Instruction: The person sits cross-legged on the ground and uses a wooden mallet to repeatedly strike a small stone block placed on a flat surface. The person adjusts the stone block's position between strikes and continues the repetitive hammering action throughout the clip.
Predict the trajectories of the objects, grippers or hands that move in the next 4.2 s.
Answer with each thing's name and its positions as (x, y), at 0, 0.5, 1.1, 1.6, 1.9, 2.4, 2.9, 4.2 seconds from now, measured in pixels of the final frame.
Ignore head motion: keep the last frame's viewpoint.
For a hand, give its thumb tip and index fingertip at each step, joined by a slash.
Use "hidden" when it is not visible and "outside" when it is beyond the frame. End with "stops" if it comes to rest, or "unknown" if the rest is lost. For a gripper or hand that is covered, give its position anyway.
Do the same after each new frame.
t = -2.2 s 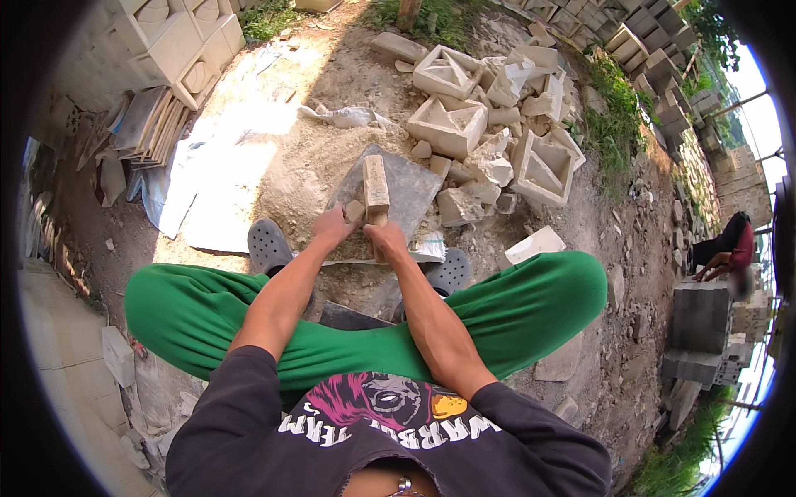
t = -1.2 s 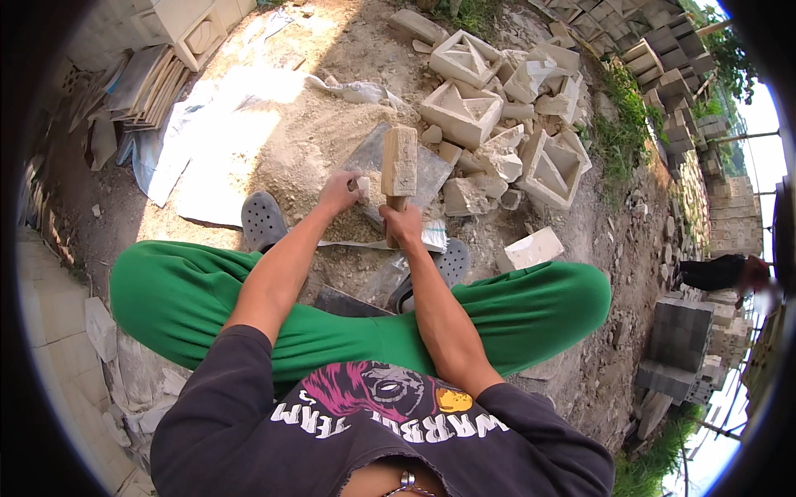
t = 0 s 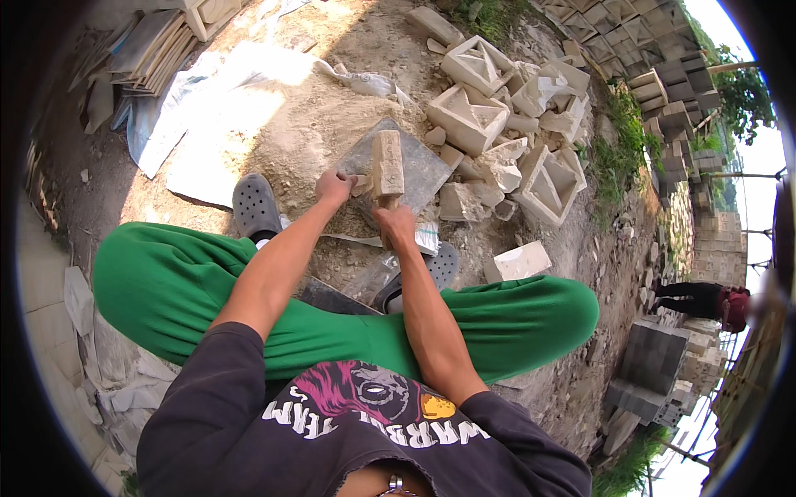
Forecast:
wooden mallet: (388, 168) (395, 161) (391, 163) (402, 147) (379, 165) (378, 168) (377, 168) (383, 151)
right hand: (377, 211)/(386, 211) (378, 201)/(383, 208) (374, 203)/(380, 209) (377, 190)/(387, 192) (373, 210)/(381, 212) (373, 213)/(380, 215) (374, 211)/(382, 211) (376, 200)/(383, 202)

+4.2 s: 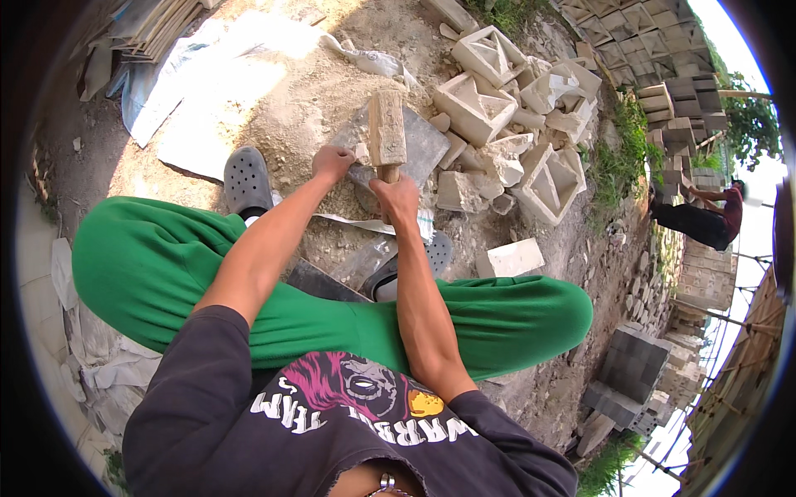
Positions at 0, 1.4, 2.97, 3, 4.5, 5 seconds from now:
wooden mallet: (387, 132) (452, 143) (438, 179) (437, 177) (400, 181) (405, 182)
flat gray square slab: (391, 150) (391, 150) (389, 183) stops
left hand: (353, 157)/(351, 158) (398, 204)/(407, 222) (353, 207)/(337, 173) (352, 208)/(339, 174) (347, 193)/(348, 165) (348, 183)/(347, 172)
right hand: (375, 182)/(382, 185) (420, 174)/(423, 181) (405, 221)/(410, 227) (406, 221)/(410, 228) (371, 216)/(374, 222) (383, 218)/(386, 225)

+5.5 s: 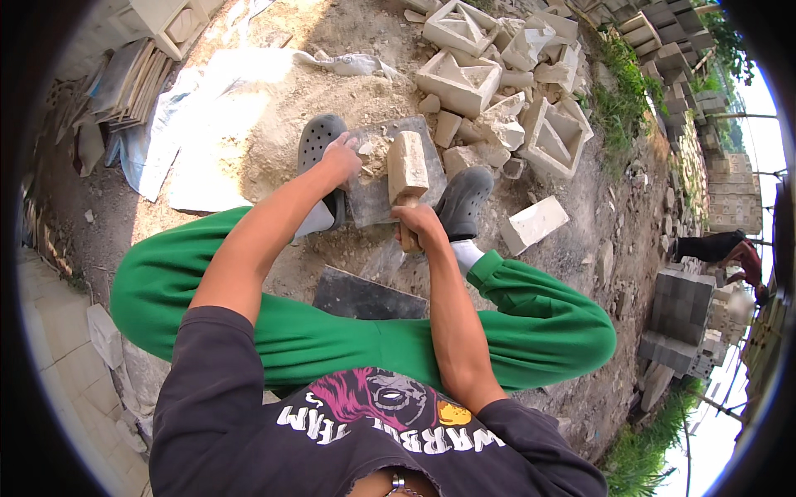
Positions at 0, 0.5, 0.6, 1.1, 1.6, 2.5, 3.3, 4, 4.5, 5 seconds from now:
wooden mallet: (407, 169) (405, 177) (404, 176) (405, 161) (416, 159) (417, 146) (389, 157) (388, 152) (400, 146) (384, 160)
small pale stone chunk: (366, 149) (370, 148) (374, 149) (373, 163) (373, 160) (372, 165) hidden hidden (371, 166) (359, 144)
left hand: (345, 190)/(345, 170) (367, 160)/(364, 148) (366, 163)/(365, 151) (364, 164)/(362, 171) (360, 166)/(363, 172) (360, 170)/(363, 174) (354, 165)/(356, 171) stops
right hand: (394, 212)/(398, 222) (389, 216)/(397, 221) (388, 214)/(399, 220) (391, 203)/(400, 206) (394, 201)/(400, 207) (399, 192)/(405, 198) (385, 201)/(393, 207) (388, 198)/(397, 203) (389, 193)/(397, 198) (386, 200)/(394, 204)

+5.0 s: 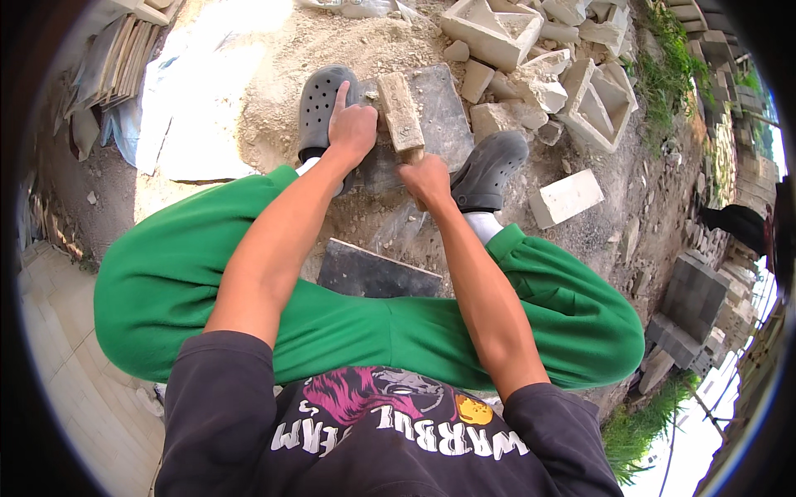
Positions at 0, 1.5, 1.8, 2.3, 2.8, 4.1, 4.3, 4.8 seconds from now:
wooden mallet: (400, 116) (438, 126) (437, 125) (436, 114) (429, 114) (441, 113) (433, 100) (411, 106)
small pale stone chunk: (372, 97) hidden hidden hidden hidden hidden hidden (368, 128)
left hand: (372, 120)/(368, 129) (421, 92)/(423, 74) (406, 107)/(412, 94) (379, 98)/(384, 86) (387, 114)/(385, 112) (393, 123)/(390, 112) (380, 122)/(376, 109) (369, 134)/(363, 115)
right hand: (402, 162)/(412, 165) (413, 166)/(415, 174) (411, 164)/(412, 172) (412, 158)/(415, 167) (410, 159)/(412, 166) (422, 156)/(427, 164) (418, 151)/(426, 155) (403, 158)/(414, 157)

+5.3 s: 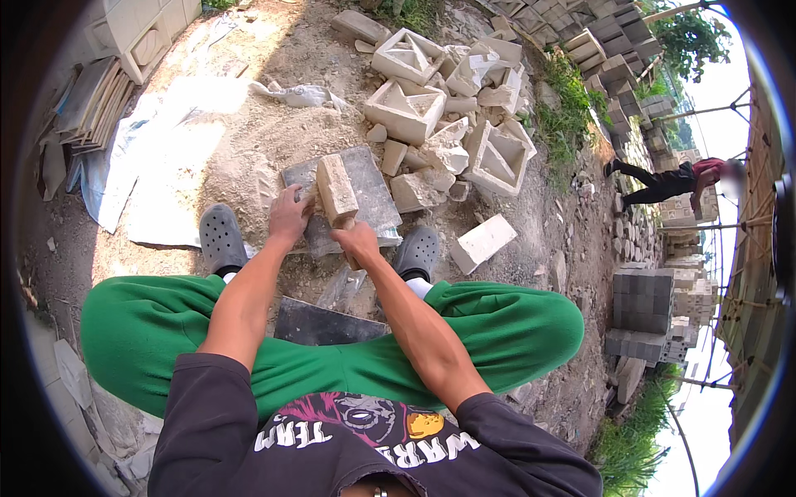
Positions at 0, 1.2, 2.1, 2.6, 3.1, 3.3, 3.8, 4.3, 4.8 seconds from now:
wooden mallet: (337, 193) (344, 177) (352, 186) (367, 194) (371, 190) (367, 190) (368, 184) (347, 189) (340, 189)
small pale stone chunk: (306, 198) (309, 199) (310, 199) (316, 201) hidden hidden hidden (322, 192) (312, 194)
left hand: (312, 209)/(310, 198) (310, 209)/(303, 190) (311, 207)/(304, 193) (317, 209)/(309, 197) (341, 189)/(343, 178) (335, 187)/(335, 185) (323, 188)/(322, 182) (322, 205)/(317, 191) (314, 203)/(306, 189)
right hand: (336, 234)/(347, 238) (337, 225)/(347, 223) (346, 231)/(355, 235) (352, 234)/(357, 241) (356, 229)/(361, 237) (353, 230)/(357, 238) (351, 225)/(357, 233) (347, 233)/(354, 235) (343, 233)/(352, 236)

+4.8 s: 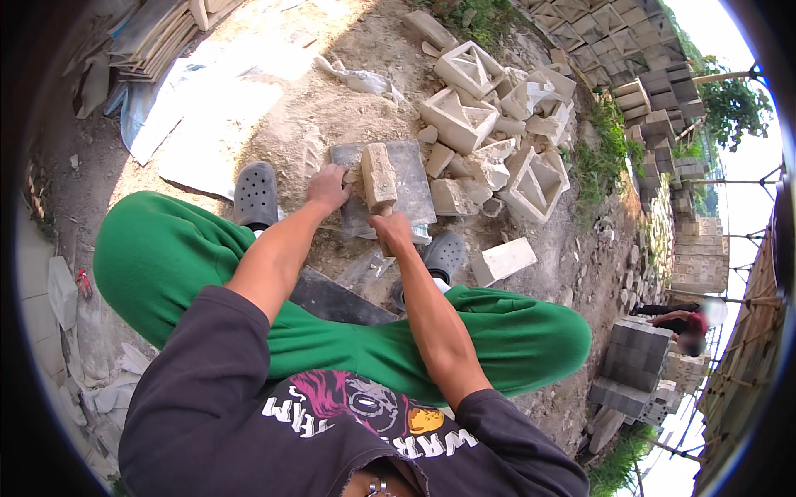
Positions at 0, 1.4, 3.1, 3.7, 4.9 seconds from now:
wooden mallet: (378, 178) (410, 182) (381, 172) (398, 184) (389, 163)
small pale stone chunk: (351, 176) (347, 165) (334, 171) (320, 178) (328, 186)
left hand: (351, 186)/(346, 171) (349, 175)/(342, 163) (335, 178)/(332, 165) (325, 183)/(321, 173) (335, 189)/(330, 177)

